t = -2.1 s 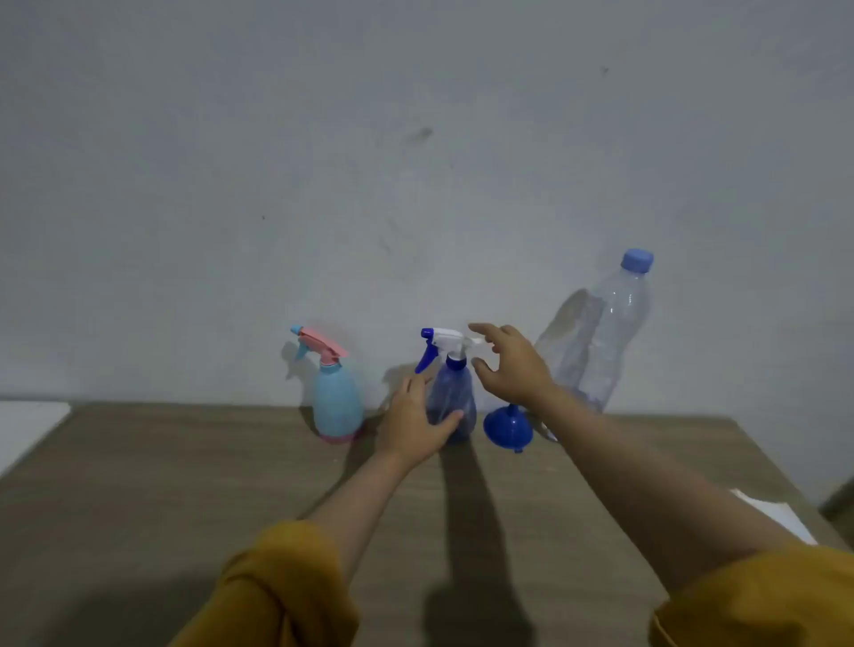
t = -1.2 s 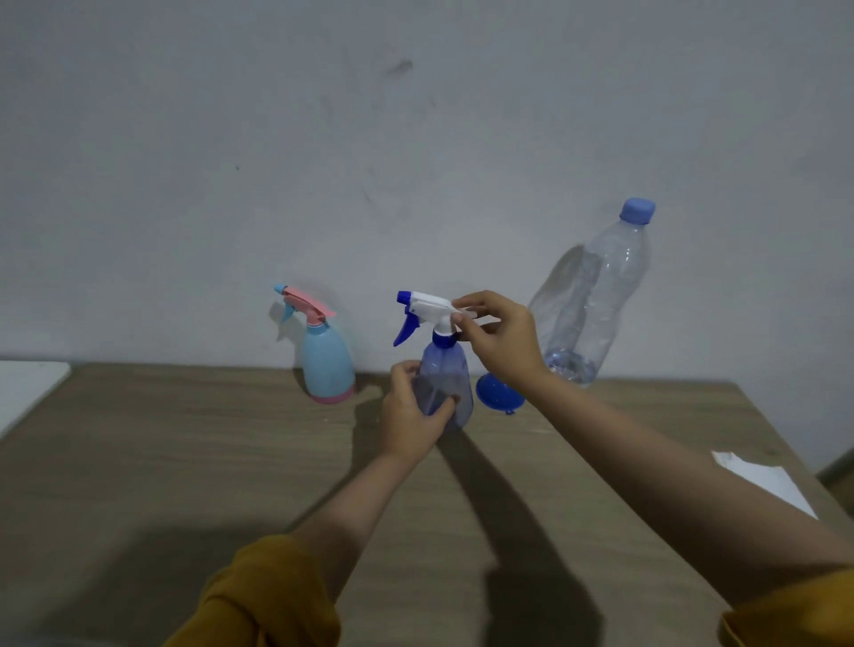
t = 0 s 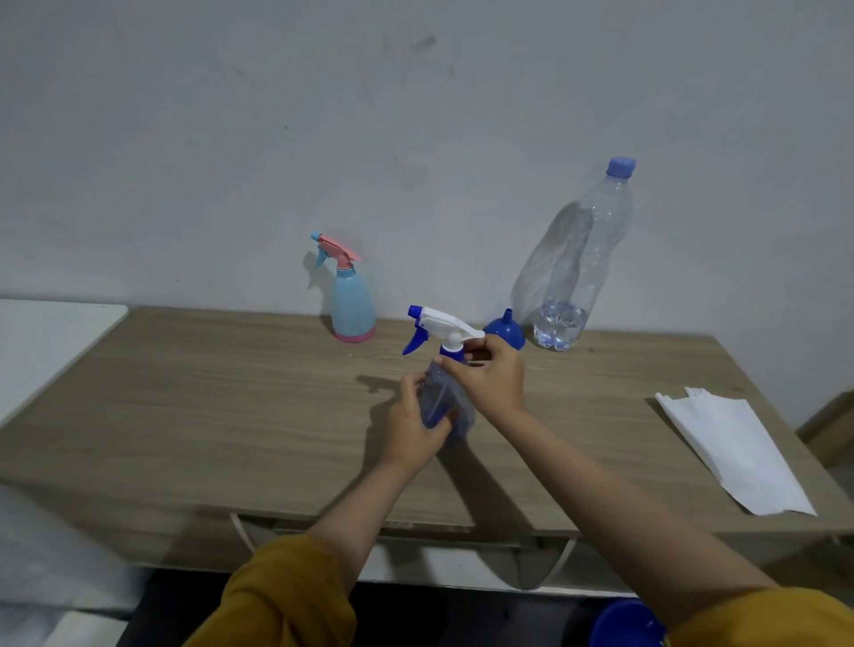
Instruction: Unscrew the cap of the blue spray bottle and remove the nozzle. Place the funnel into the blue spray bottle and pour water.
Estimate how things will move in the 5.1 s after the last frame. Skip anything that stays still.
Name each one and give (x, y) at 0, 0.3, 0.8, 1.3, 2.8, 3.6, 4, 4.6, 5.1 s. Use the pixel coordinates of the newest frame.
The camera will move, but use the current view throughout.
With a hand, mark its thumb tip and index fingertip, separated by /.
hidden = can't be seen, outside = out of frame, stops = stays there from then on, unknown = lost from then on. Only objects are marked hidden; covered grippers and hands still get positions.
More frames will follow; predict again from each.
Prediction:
white and blue spray nozzle with tube: (442, 327) (442, 332) (446, 336) (452, 341) (451, 337) (445, 328) (498, 204) (511, 369) (509, 400)
right hand: (436, 360)/(459, 347) (442, 360)/(451, 348) (444, 360)/(459, 343) (451, 363)/(469, 326) (446, 364)/(453, 319) (450, 349)/(452, 309) (495, 227)/(524, 190) (527, 387)/(529, 368) (516, 366)/(522, 347)

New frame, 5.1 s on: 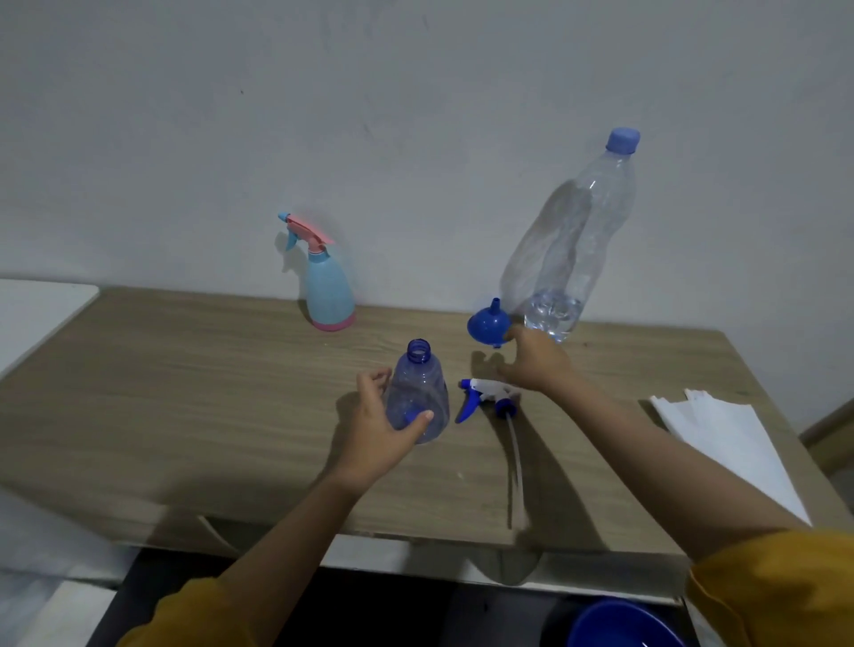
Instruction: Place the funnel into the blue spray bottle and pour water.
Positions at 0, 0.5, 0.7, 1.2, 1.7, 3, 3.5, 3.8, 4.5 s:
blue funnel: (490, 324) (485, 327) (482, 324) (466, 274) (420, 315) (418, 331) stops
large clear water bottle: (584, 240) (584, 240) (584, 240) (584, 240) (584, 240) (584, 240) (584, 240) (584, 240) (618, 251)
light blue bottle cap: (622, 140) (622, 140) (622, 140) (622, 140) (622, 140) (622, 140) (622, 140) (622, 140) (680, 129)
left hand: (432, 417)/(391, 370) (438, 407)/(405, 362) (437, 409)/(405, 363) (438, 406)/(408, 358) (435, 404)/(408, 363) (432, 402)/(395, 351) (520, 414)/(492, 392) (611, 281)/(558, 240) (654, 227)/(601, 195)
right hand: (498, 364)/(507, 342) (502, 329)/(467, 310) (498, 327)/(464, 307) (470, 293)/(481, 248) (427, 346)/(458, 302) (430, 371)/(460, 303) (532, 300)/(550, 254) (620, 174)/(639, 132) (651, 139)/(670, 113)

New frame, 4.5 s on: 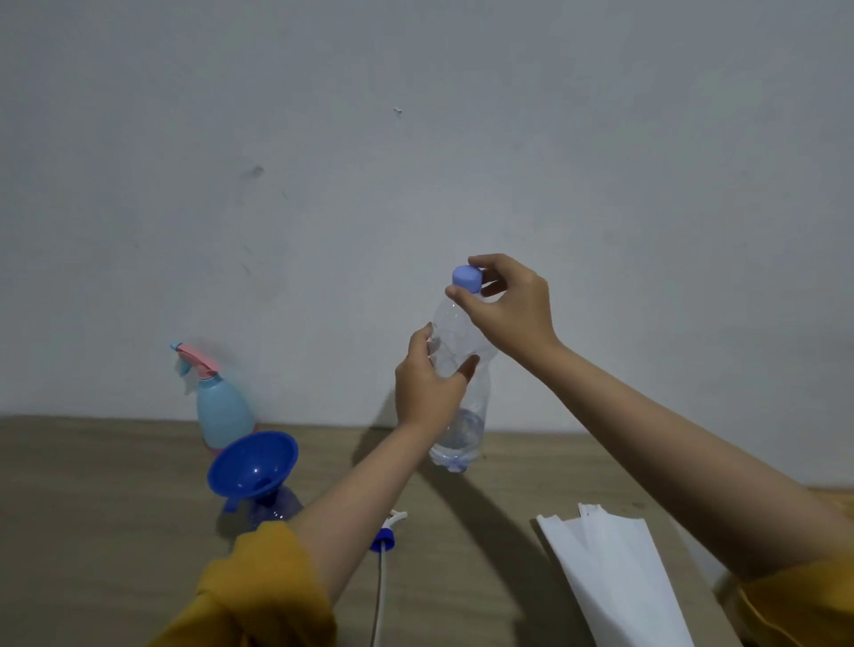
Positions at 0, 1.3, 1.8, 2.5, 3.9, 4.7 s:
large clear water bottle: (462, 374) (459, 465) (459, 464) (458, 464) (392, 464) (357, 615)
light blue bottle cap: (467, 277) (465, 361) (463, 361) (543, 481) (497, 616) (497, 616)
left hand: (477, 354)/(435, 325) (471, 461)/(426, 404) (469, 460)/(428, 404) (471, 468)/(426, 409) (285, 491)/(213, 430) (263, 491)/(229, 434)
right hand: (450, 285)/(468, 262) (434, 366)/(451, 331) (449, 381)/(423, 319) (519, 475)/(544, 482) (344, 443)/(393, 359) (261, 547)/(258, 414)

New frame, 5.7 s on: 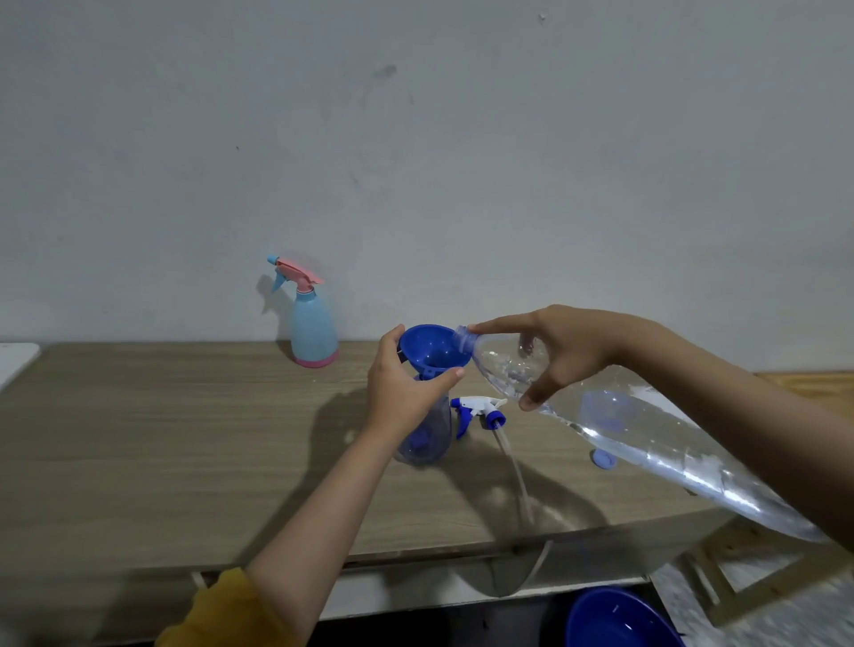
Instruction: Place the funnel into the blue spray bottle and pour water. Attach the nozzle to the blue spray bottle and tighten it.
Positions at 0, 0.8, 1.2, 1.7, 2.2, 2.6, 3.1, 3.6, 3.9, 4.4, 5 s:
translucent blue spray bottle body: (427, 430) (427, 430) (427, 430) (427, 430) (427, 430) (427, 430) (427, 422) (428, 414) (403, 412) (393, 421) (391, 421)
blue funnel: (434, 350) (430, 348) (432, 349) (433, 349) (434, 350) (435, 349) (429, 351) (432, 330) (451, 347) (449, 453) (443, 470)
large clear water bottle: (627, 424) (630, 414) (604, 423) (564, 356) (570, 343) (570, 336) stops
left hand: (462, 368)/(406, 323) (459, 370)/(406, 325) (460, 371)/(408, 327) (459, 371)/(408, 329) (459, 372)/(408, 330) (459, 373)/(400, 328) (446, 394)/(397, 354) (447, 403)/(424, 379) (421, 401)/(399, 381) (411, 418)/(387, 385) (408, 418)/(383, 384)
right hand: (520, 404)/(464, 321) (521, 403)/(462, 325) (501, 402)/(469, 301) (526, 336)/(565, 236) (545, 327)/(615, 258) (556, 322)/(627, 268) (411, 346)/(412, 290) (411, 344)/(402, 297) (447, 347)/(455, 317) (427, 471)/(460, 438) (489, 433)/(493, 416)

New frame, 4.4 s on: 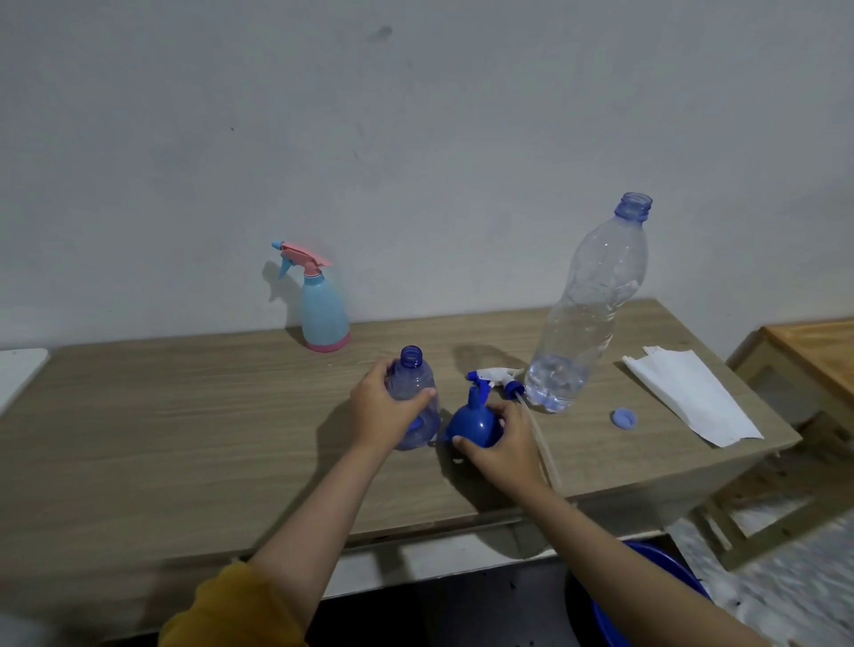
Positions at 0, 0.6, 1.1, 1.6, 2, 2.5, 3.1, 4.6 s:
white and blue spray nozzle with tube: (496, 379) (496, 379) (483, 382) (491, 283) (478, 183) (408, 300) (407, 327) (417, 329)
blue funnel: (474, 424) (468, 441) stops
right hand: (454, 444)/(483, 409) (512, 402)/(513, 385) (493, 393)/(498, 387) (498, 305)/(510, 264) (471, 214)/(495, 177) (407, 323)/(424, 289) (407, 366)/(413, 341) (403, 365)/(409, 347)

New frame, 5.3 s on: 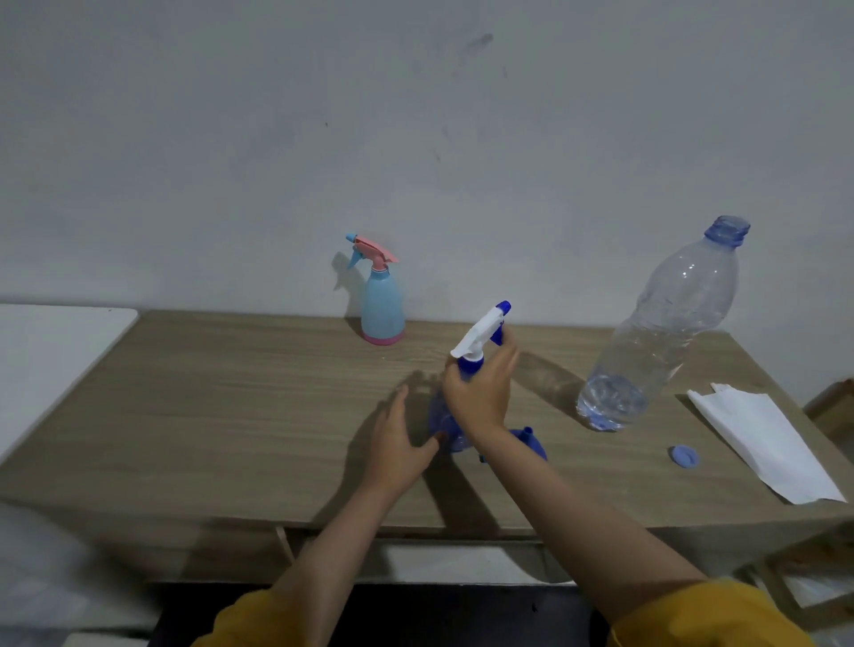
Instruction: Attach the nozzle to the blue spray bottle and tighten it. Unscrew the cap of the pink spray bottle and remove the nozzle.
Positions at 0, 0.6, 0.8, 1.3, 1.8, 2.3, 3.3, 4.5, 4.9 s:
translucent blue spray bottle body: (448, 418) (434, 531) (413, 560) (463, 563) (477, 552) (430, 435) (468, 304) (464, 295) (464, 295)
white and blue spray nozzle with tube: (479, 335) (371, 410) (345, 447) (398, 445) (424, 428) (431, 323) (460, 251) (464, 242) (464, 242)
light blue and pink spray bottle: (382, 300) (382, 300) (382, 300) (382, 300) (382, 300) (382, 300) (382, 300) (383, 298) (425, 319)
left hand: (439, 434)/(404, 387) (306, 475)/(261, 453) (288, 493)/(242, 477) (295, 505)/(242, 474) (332, 492)/(284, 460) (440, 443)/(404, 389) (474, 314)/(456, 297) (395, 305)/(369, 290) (450, 333)/(412, 311)
right hand: (448, 359)/(495, 327) (364, 446)/(368, 449) (350, 476)/(347, 480) (394, 475)/(388, 474) (416, 460)/(423, 469) (406, 334)/(419, 313) (481, 260)/(473, 248) (390, 257)/(383, 245) (444, 276)/(431, 260)

